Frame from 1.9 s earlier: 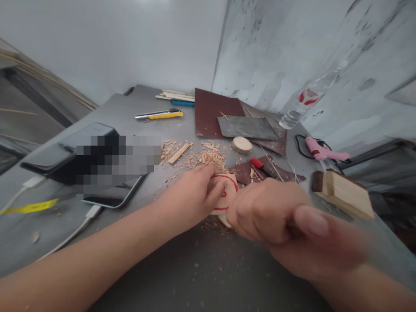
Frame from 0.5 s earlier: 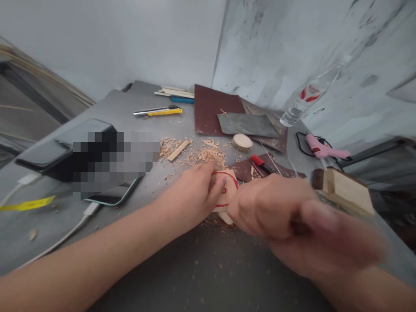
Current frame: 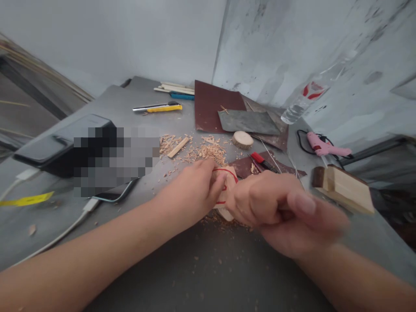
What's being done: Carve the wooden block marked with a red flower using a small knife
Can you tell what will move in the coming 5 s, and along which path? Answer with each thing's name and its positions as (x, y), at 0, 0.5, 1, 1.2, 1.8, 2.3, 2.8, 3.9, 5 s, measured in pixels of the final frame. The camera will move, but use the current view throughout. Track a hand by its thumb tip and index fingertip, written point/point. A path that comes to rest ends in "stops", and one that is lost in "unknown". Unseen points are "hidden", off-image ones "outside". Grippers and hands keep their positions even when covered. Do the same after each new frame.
small wooden-handled carving knife: (283, 212) (302, 228) (293, 218) (292, 208) (283, 210) (301, 206) (304, 217) (306, 231) hidden

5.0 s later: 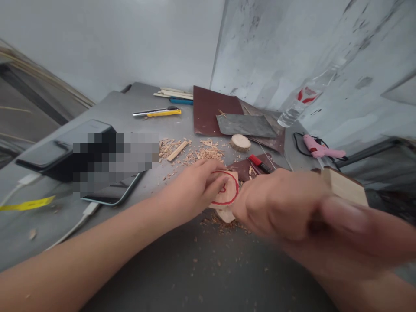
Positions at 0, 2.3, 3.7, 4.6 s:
small wooden-handled carving knife: (315, 227) (284, 228) (298, 226) (310, 216)
right hand: (273, 165)/(303, 231) (292, 190)/(290, 229) (260, 190)/(284, 227) unknown

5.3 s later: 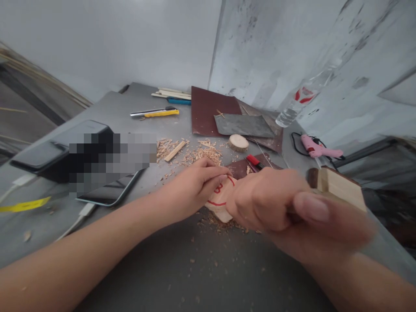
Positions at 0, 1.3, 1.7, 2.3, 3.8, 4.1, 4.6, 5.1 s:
small wooden-handled carving knife: (292, 213) (288, 207) (291, 208) (290, 203) (271, 217) (284, 198) (307, 201) (304, 207)
left hand: (224, 175)/(235, 177) (226, 179)/(227, 175) (226, 178)/(225, 175) (228, 178)/(226, 176) (228, 180)/(227, 177) (228, 179)/(227, 179) (225, 179)/(228, 177) (225, 179)/(228, 174)
right hand: (275, 178)/(293, 221) (282, 205)/(286, 221) unknown

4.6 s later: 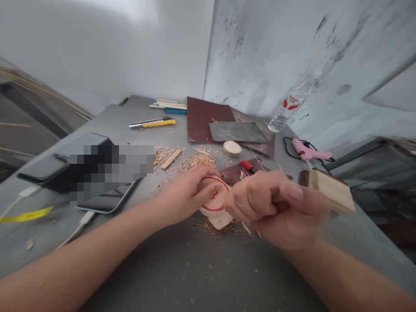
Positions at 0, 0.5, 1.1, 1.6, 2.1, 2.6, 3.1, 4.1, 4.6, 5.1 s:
small wooden-handled carving knife: (278, 200) (274, 205) (260, 206) (238, 184) (260, 195) (248, 190) (247, 186) (246, 178) (245, 185) (243, 189)
right hand: (283, 188)/(281, 209) (276, 187)/(276, 214) (257, 187)/(266, 222) (237, 165)/(242, 203) (263, 166)/(268, 203) (251, 170)/(251, 208) (235, 162)/(242, 204) (249, 163)/(251, 200) (241, 160)/(244, 200) unknown

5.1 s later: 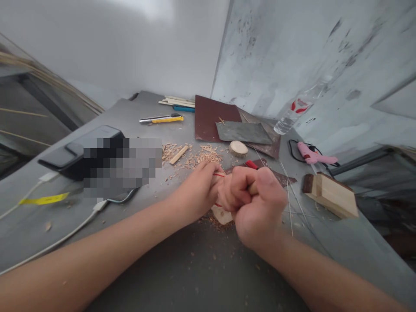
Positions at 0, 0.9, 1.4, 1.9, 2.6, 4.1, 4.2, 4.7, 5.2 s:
small wooden-handled carving knife: (254, 186) (251, 194) (245, 203) (258, 190) (273, 175) (256, 193) (260, 182) (253, 200) (248, 195)

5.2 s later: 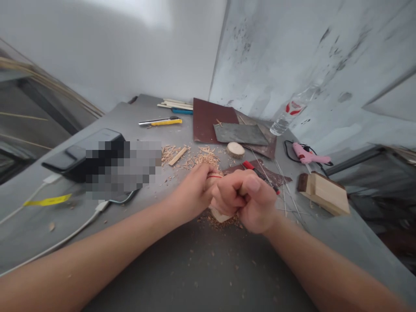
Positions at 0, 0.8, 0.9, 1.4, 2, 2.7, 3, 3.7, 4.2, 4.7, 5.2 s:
wooden block with red flower: (213, 188) (211, 184) (212, 183) (220, 192) (213, 186) (210, 183) (211, 184) (217, 178) (216, 185) (217, 189) (217, 189)
small wooden-handled carving knife: (242, 192) (235, 203) (234, 196) (268, 176) (239, 189) (243, 182) (242, 181) (250, 180) (260, 164) (281, 185) (265, 204)
left hand: (217, 184)/(217, 180) (220, 183)/(218, 180) (221, 182)/(218, 179) (220, 181)/(218, 177) (216, 171)/(210, 171) (214, 166)/(211, 169) (223, 184)/(221, 171) (223, 201)/(229, 164) (212, 203)/(228, 175) (218, 207)/(222, 172) (218, 207)/(221, 177)
right hand: (244, 177)/(247, 205) (235, 188)/(243, 211) (231, 187)/(239, 212) (273, 152)/(274, 190) (232, 193)/(247, 200) (234, 194)/(231, 178) (232, 189)/(226, 179) (239, 183)/(229, 167) (248, 165)/(238, 176) (278, 166)/(283, 212) (273, 185)/(262, 225)

